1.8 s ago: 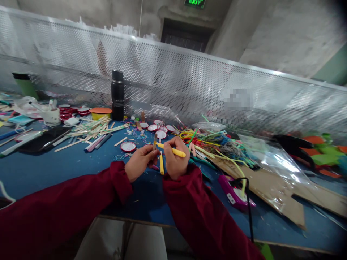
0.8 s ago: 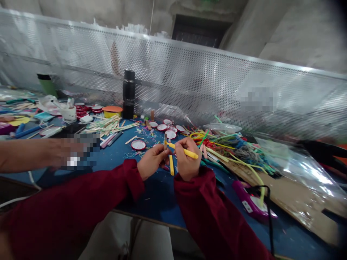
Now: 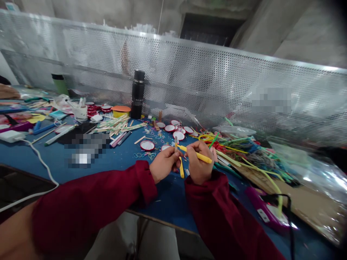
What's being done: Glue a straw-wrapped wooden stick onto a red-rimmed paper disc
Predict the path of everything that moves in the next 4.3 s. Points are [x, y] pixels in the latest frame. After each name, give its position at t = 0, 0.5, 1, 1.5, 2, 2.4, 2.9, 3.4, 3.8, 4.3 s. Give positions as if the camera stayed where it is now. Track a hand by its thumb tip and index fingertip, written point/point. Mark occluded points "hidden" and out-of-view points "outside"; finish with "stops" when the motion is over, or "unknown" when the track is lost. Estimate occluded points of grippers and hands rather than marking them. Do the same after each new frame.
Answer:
yellow marker: [195, 154] [195, 155] [195, 155] [195, 154] [194, 154] [194, 155] [193, 151] [191, 149] [191, 149] [188, 150]
left hand: [184, 151]/[182, 157] [182, 151]/[181, 157] [180, 152]/[182, 157] [180, 152]/[182, 157] [179, 151]/[181, 156] [178, 152]/[180, 157] [178, 147]/[179, 151] [179, 152]/[177, 142] [102, 161]/[93, 147] [130, 156]/[130, 157]
right hand: [189, 146]/[188, 152] [189, 147]/[189, 153] [189, 147]/[188, 153] [189, 147]/[188, 154] [188, 146]/[187, 152] [187, 147]/[186, 153] [188, 142]/[186, 146] [175, 147]/[185, 144] [174, 146]/[184, 144] [171, 148]/[181, 145]

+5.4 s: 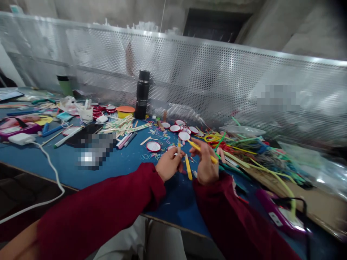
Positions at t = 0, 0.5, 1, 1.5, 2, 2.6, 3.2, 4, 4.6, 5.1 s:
yellow marker: [202, 151] [198, 156] stops
right hand: [205, 144]/[194, 141] [192, 149]/[192, 152] [192, 150]/[192, 154] stops

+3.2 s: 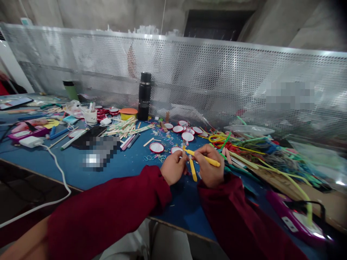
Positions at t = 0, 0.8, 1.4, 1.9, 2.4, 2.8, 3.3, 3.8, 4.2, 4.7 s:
yellow marker: [203, 157] [203, 158] [202, 157] [201, 158] [202, 158] [202, 159] [201, 164] [200, 160] stops

